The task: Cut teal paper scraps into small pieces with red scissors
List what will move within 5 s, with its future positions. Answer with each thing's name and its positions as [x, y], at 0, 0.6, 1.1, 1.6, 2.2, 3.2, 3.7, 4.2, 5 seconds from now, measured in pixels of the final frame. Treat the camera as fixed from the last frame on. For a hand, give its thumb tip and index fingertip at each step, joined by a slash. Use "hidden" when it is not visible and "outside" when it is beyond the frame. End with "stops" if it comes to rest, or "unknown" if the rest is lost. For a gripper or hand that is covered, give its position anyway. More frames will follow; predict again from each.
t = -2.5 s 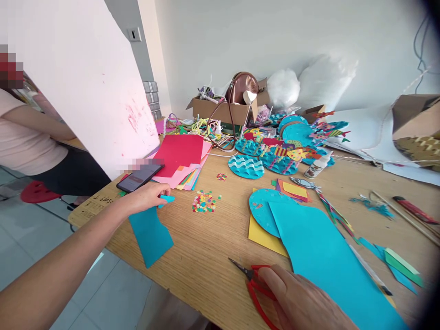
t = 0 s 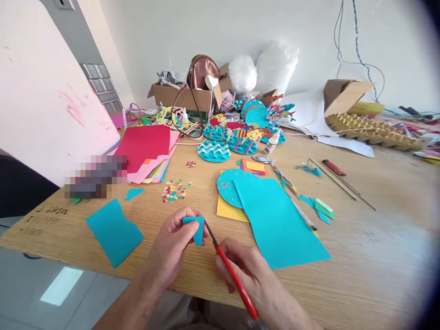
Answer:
red-handled scissors: [227, 264] [226, 266] [227, 266] [227, 265] [241, 256] [253, 252] [253, 251] [231, 234] [243, 224]
small pointed teal paper scrap: [197, 227] [198, 229] [201, 232] [202, 233] [191, 229] [184, 231] [184, 231] hidden hidden
small wider teal paper scrap: [134, 193] [134, 193] [134, 193] [134, 193] [134, 193] [134, 193] [133, 188] [210, 244] [219, 239]
left hand: [203, 222]/[200, 231] [207, 225]/[203, 234] [209, 228]/[207, 236] [210, 230]/[206, 238] [195, 227]/[190, 236] [134, 194]/[133, 191] [136, 192]/[137, 191] [209, 246]/[231, 237] [219, 232]/[215, 245]
right hand: [214, 251]/[226, 277] [212, 251]/[224, 276] [213, 253]/[225, 279] [215, 252]/[227, 280] [226, 243]/[238, 268] [238, 248]/[248, 270] [236, 245]/[248, 264] [207, 242]/[220, 239] [221, 227]/[232, 226]

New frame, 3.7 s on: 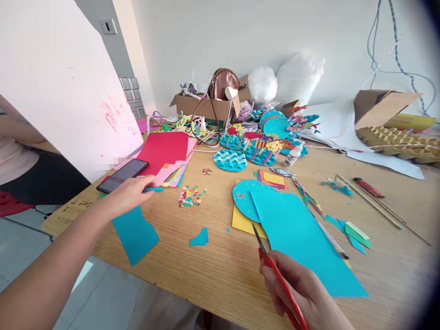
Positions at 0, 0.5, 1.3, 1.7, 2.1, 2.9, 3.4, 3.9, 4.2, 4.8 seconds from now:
red-handled scissors: [274, 272] [250, 249] [264, 241] [266, 239] [262, 266] [253, 291] [255, 292] [253, 291] [251, 286] [250, 268]
small wider teal paper scrap: [155, 190] [229, 257] [238, 252] [239, 248] [228, 240] [227, 240] [228, 242] [229, 244] [228, 244] [203, 232]
left hand: [156, 194]/[157, 193] [227, 258]/[251, 253] [237, 246]/[232, 258] [240, 247]/[239, 251] [234, 238]/[231, 245] [235, 236]/[233, 243] [236, 239]/[234, 249] [237, 240]/[234, 249] [235, 240]/[231, 247] [202, 231]/[206, 228]
right hand: [256, 262]/[268, 286] [225, 254]/[237, 252] [240, 241]/[251, 241] [240, 242]/[252, 240] [243, 252]/[251, 262] [241, 271]/[253, 296] [241, 270]/[254, 297] [240, 270]/[253, 301] [242, 268]/[254, 298] [251, 262]/[257, 272]

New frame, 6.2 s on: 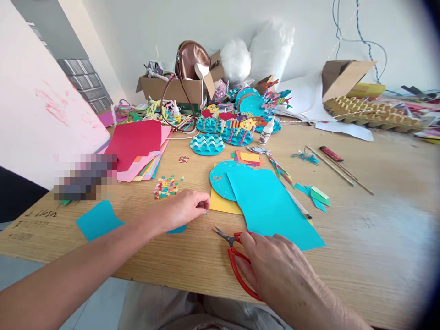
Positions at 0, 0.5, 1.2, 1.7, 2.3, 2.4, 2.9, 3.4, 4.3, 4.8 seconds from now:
tiny teal paper cutout: [206, 214] [206, 214] [206, 214] [206, 214] [206, 214] [206, 214] [206, 214] [204, 211] [201, 203] [200, 201]
left hand: [203, 212]/[206, 213] [200, 207]/[204, 212] [202, 211]/[205, 218] [198, 202]/[199, 208] [201, 207]/[202, 214] [200, 207]/[202, 214] [194, 203]/[200, 202] [188, 206]/[186, 207] [204, 200]/[198, 204] [204, 198]/[199, 202]
right hand: [242, 248]/[247, 258] [242, 252]/[248, 262] [243, 253]/[247, 262] [247, 252]/[251, 260] [243, 248]/[246, 254] [244, 249]/[247, 254] [222, 211]/[219, 216] [209, 208]/[208, 212] [201, 201]/[204, 205] [199, 201]/[203, 205]

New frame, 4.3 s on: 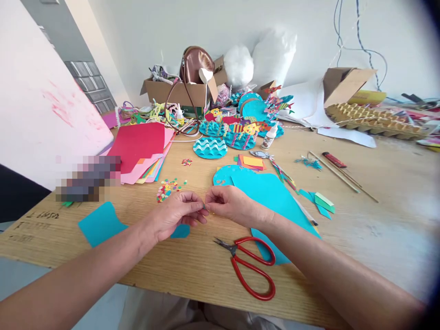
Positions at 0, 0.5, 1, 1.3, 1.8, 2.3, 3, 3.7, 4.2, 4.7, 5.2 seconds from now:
red-handled scissors: [245, 260] [245, 260] [245, 260] [245, 260] [245, 260] [245, 260] [245, 260] [243, 261] [241, 261] [249, 252] [248, 238]
small wider teal paper scrap: [181, 232] [181, 232] [181, 232] [181, 232] [181, 232] [181, 232] [181, 232] [181, 232] [181, 229] [187, 207] [205, 225]
left hand: [209, 205]/[202, 209] [209, 203]/[203, 207] [205, 203]/[206, 206] [210, 208]/[207, 210] [206, 204]/[201, 209] [186, 157]/[186, 158] [187, 160]/[186, 160] [174, 229]/[184, 220] [172, 221]/[180, 219] [184, 207]/[181, 213] [204, 225]/[202, 233]
right hand: [205, 206]/[208, 209] [203, 206]/[207, 210] [206, 206]/[207, 208] [207, 208]/[208, 209] [207, 203]/[213, 206] [224, 243]/[228, 254] [227, 239]/[232, 251] [249, 265]/[245, 272] [251, 263]/[243, 263] [255, 252]/[245, 251] [222, 241]/[230, 230]

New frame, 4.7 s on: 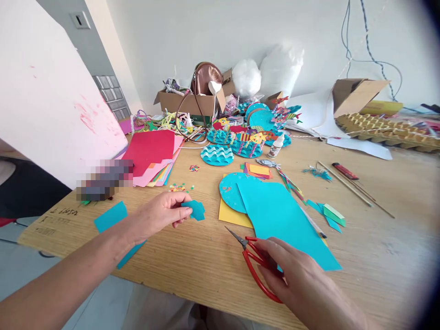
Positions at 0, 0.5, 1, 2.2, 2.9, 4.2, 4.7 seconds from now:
red-handled scissors: [254, 258] [248, 237] [245, 231] [248, 285] [254, 247] [244, 293] [242, 293]
small wider teal paper scrap: [195, 211] [211, 228] [219, 224] [215, 226] [220, 226] [210, 233] [211, 237]
left hand: [193, 211]/[190, 216] [211, 229]/[208, 236] [216, 222]/[217, 232] [218, 225]/[217, 234] [221, 227]/[223, 236] [216, 231]/[214, 239] [220, 236]/[215, 243]
right hand: [260, 260]/[250, 258] [227, 245]/[235, 235] [222, 234]/[236, 229] [233, 270]/[246, 297] [229, 245]/[241, 240] [228, 273]/[246, 298] [225, 269]/[238, 299]

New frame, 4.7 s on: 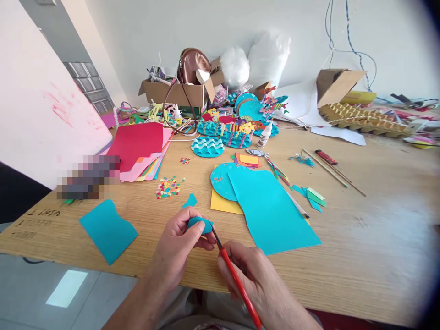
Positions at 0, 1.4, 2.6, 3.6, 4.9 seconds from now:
red-handled scissors: [232, 273] [229, 267] [232, 267] [229, 270] [236, 227]
small wider teal paper scrap: [201, 225] [201, 224] [201, 234] [205, 236] [209, 241]
left hand: [210, 223]/[206, 230] [209, 221]/[206, 229] [206, 224]/[200, 228] [208, 223]/[203, 232] [216, 236]/[213, 240]
right hand: [217, 253]/[230, 279] [215, 250]/[229, 276] [215, 247]/[229, 276] [214, 250]/[222, 279] [214, 231]/[225, 226]

